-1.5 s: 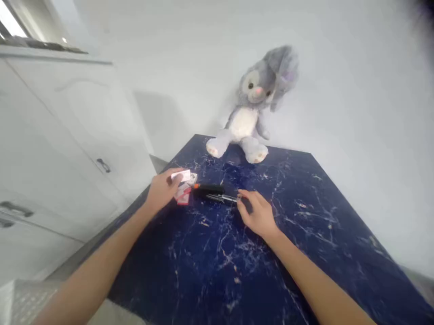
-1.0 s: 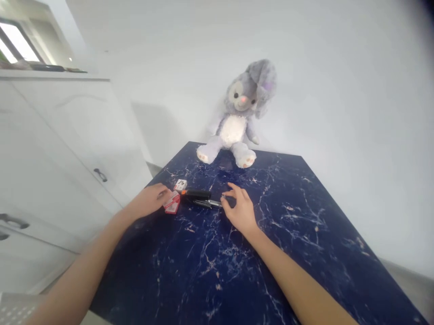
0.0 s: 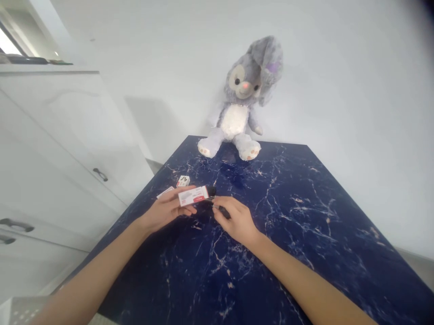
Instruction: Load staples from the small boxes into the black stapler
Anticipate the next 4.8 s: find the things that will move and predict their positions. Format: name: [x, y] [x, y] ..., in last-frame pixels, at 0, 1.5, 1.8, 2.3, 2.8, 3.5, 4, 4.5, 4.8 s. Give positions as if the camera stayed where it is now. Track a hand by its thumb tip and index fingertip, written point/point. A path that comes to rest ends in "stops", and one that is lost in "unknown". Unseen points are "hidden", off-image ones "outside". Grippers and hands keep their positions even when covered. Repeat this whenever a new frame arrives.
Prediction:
black stapler with orange tip: [209, 192] [209, 192] [209, 192] [209, 192] [209, 192] [208, 193] [211, 201] [215, 201] [219, 204]
red and white staple box: [193, 195] [201, 208] [206, 211] [207, 210] [204, 206] [181, 199] [166, 195] stops
left hand: [186, 197]/[194, 188] [195, 217]/[203, 201] [200, 227]/[207, 204] [205, 225]/[209, 205] [203, 218]/[206, 199] [194, 195]/[198, 180] [207, 205]/[210, 193] [215, 206]/[216, 194] [220, 211]/[221, 198]
right hand: [218, 209]/[214, 205] [218, 204]/[214, 201] [220, 203]/[221, 194] [217, 204]/[216, 202] [213, 209]/[207, 202] [234, 209]/[232, 196] [231, 216]/[230, 203] [229, 219]/[229, 209] [229, 211]/[234, 203]

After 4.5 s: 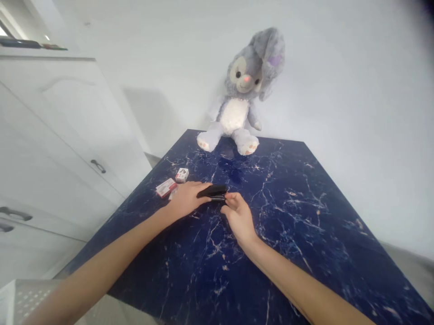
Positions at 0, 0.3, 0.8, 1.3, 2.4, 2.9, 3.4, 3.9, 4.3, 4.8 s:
black stapler with orange tip: [212, 192] [217, 195] [258, 211] [257, 214] [247, 221] stops
red and white staple box: [165, 186] [165, 186] hidden hidden [229, 212] [220, 212] [226, 209] [231, 212] [230, 221] [232, 218]
red and white staple box: [165, 192] [165, 192] hidden hidden hidden [225, 218] [226, 215] [227, 221] [228, 226] [230, 232]
red and white staple box: [173, 193] [173, 193] [173, 193] [178, 191] [229, 234] stops
left hand: [212, 197]/[213, 186] [218, 202]/[219, 190] [175, 183]/[172, 179] [177, 183]/[174, 175] [218, 216]/[228, 212] [218, 220]/[227, 207] [225, 222]/[234, 202] [227, 226]/[239, 210] [226, 238]/[238, 200] [217, 203]/[221, 185]
right hand: [226, 209]/[226, 199] [226, 202]/[231, 195] [254, 220]/[263, 212] [253, 223]/[253, 204] [246, 242]/[242, 215] [246, 243]/[243, 213] [246, 242]/[242, 212] [246, 240]/[244, 209] [247, 242]/[245, 209] [245, 245]/[244, 209]

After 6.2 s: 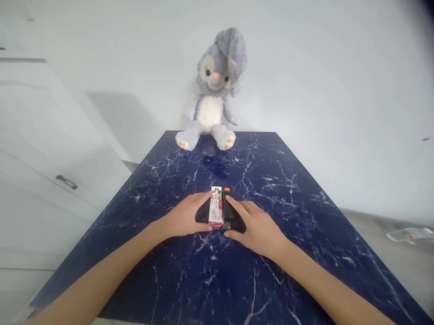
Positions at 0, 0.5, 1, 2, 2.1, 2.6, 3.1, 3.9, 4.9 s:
black stapler with orange tip: [227, 209] [280, 191] [289, 181] [301, 175] [301, 175] [282, 174] [185, 169] [165, 172] [163, 169]
red and white staple box: [216, 211] [268, 194] [279, 183] [292, 185] [292, 185] [273, 183] [183, 184] hidden [164, 178]
small white patterned box: [216, 192] [262, 180] [273, 170] [278, 170] [278, 170] [262, 169] [171, 171] hidden hidden
left hand: [212, 232]/[215, 192] [269, 212]/[264, 181] [279, 200]/[271, 167] [203, 184]/[193, 164] [188, 183]/[177, 164] [200, 197]/[205, 182] [168, 178]/[164, 160] [158, 175]/[161, 168] [160, 174]/[160, 178]
right hand: [230, 233]/[227, 198] [277, 207]/[278, 177] [284, 196]/[293, 173] [325, 185]/[325, 172] [319, 181]/[322, 170] [284, 181]/[286, 172] [188, 175]/[188, 164] [167, 190]/[164, 183] [170, 185]/[164, 175]

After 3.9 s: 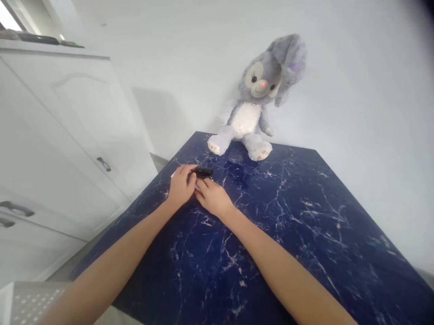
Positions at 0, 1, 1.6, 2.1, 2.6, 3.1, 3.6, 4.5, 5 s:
black stapler with orange tip: [202, 172] [204, 170] [204, 170] [204, 170] [204, 170] [203, 175] [206, 174] [207, 174] [210, 180]
red and white staple box: hidden [202, 180] [193, 176] [195, 175] [191, 174] hidden hidden hidden hidden
left hand: [193, 174]/[197, 167] [197, 174]/[194, 177] [188, 171]/[189, 172] [189, 172]/[190, 172] [185, 172]/[181, 165] [188, 172]/[188, 171] [195, 173]/[195, 172] [202, 175]/[195, 170] [224, 172]/[205, 170]
right hand: [199, 191]/[196, 182] [205, 187]/[201, 176] [206, 185]/[204, 179] [209, 184]/[205, 179] [208, 182]/[205, 173] [209, 184]/[213, 170] [213, 181]/[214, 181] stops

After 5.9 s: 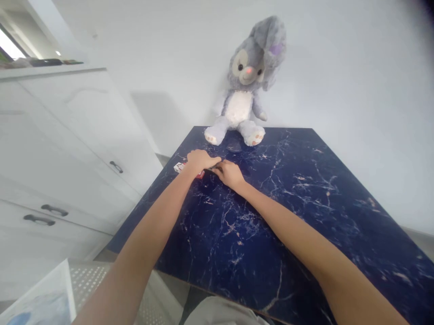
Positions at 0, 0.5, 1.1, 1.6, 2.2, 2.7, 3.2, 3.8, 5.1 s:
black stapler with orange tip: [211, 169] [221, 170] [208, 162] [208, 162] [206, 162] [234, 174] [253, 182] stops
red and white staple box: hidden [184, 167] [187, 170] [189, 173] [188, 174] [220, 194] [212, 198] [214, 201] [223, 203]
red and white staple box: [200, 174] [200, 174] [200, 174] [200, 174] [197, 169] [226, 182] [237, 188] [257, 203] [270, 182]
red and white staple box: [196, 175] [196, 175] [196, 175] [196, 175] [197, 175] [227, 188] [239, 193] [239, 193] [249, 204]
small white patterned box: [179, 167] [179, 167] hidden hidden hidden hidden [212, 188] [236, 169] [237, 172]
left hand: [221, 158]/[206, 158] [221, 158]/[203, 153] [197, 161]/[198, 153] [191, 172]/[194, 170] [190, 166]/[193, 160] [222, 187]/[221, 175] [212, 196]/[220, 182] [238, 171]/[241, 166] [221, 212]/[220, 203]
right hand: [215, 168]/[217, 167] [227, 173]/[229, 175] [229, 172]/[226, 172] [231, 172]/[227, 168] [227, 169]/[223, 165] [259, 186]/[252, 183] [261, 198]/[253, 190] [265, 209]/[258, 207] [263, 219]/[252, 203]

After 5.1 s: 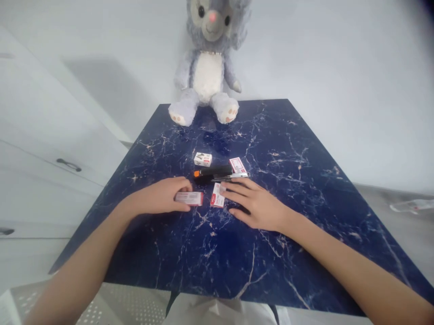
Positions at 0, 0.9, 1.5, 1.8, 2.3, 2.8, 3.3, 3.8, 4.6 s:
red and white staple box: [189, 198] [222, 197] [210, 193] [214, 194] [217, 195] [217, 197] [218, 193] [219, 194] [205, 179]
red and white staple box: [218, 195] [224, 208] stops
left hand: [188, 208]/[189, 197] [215, 210]/[214, 187] [204, 204]/[203, 184] [209, 201]/[208, 182] [213, 204]/[213, 186] [213, 205]/[213, 186] [214, 205]/[214, 186] [214, 207]/[213, 188] [205, 191]/[199, 177]
right hand: [234, 209]/[222, 194] [231, 211]/[234, 201] [237, 206]/[232, 195] [237, 204]/[231, 191] [236, 200]/[232, 197] [238, 203]/[230, 199] [238, 199]/[232, 197] [242, 197]/[236, 197] [258, 175]/[250, 176]

